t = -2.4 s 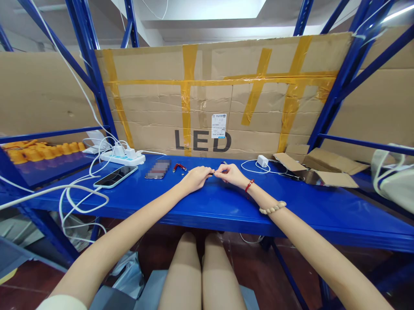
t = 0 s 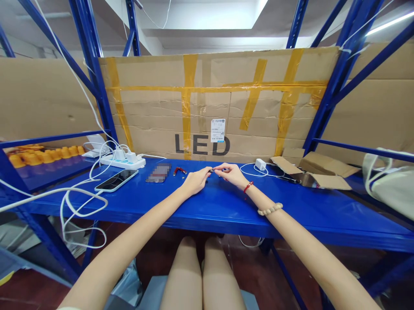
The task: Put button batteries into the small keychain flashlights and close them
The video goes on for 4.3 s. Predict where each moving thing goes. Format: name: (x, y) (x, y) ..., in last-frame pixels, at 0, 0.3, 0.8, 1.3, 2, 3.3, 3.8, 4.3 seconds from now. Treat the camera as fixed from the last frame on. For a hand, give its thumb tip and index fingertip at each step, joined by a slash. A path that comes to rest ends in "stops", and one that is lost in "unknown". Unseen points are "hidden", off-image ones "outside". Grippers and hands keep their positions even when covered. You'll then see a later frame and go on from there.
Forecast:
right hand: (215, 172)/(213, 170) (214, 172)/(212, 169) (215, 173)/(212, 170) (214, 173)/(212, 170) (215, 174)/(212, 171) (214, 176)/(213, 175) (214, 177)/(216, 177) (213, 178)/(216, 178)

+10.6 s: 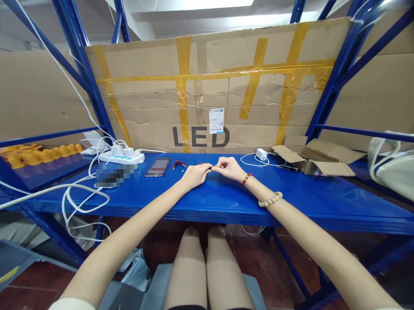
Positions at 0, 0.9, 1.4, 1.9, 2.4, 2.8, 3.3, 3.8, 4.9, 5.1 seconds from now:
right hand: (211, 169)/(218, 171) (212, 164)/(214, 168) (212, 166)/(213, 168) (212, 166)/(216, 168) (212, 165)/(214, 165) (213, 166)/(212, 163) (213, 168)/(215, 169) stops

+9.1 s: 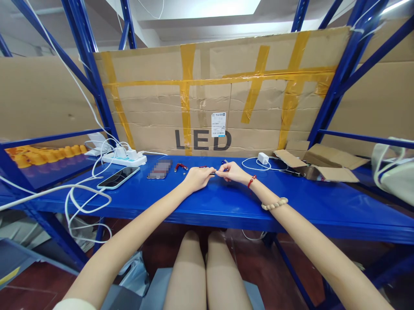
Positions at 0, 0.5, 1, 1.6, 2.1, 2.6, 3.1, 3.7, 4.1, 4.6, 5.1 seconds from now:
right hand: (213, 176)/(221, 176) (213, 173)/(219, 174) (214, 173)/(219, 175) (214, 169)/(214, 166) (215, 169)/(214, 167) (215, 170)/(215, 169) stops

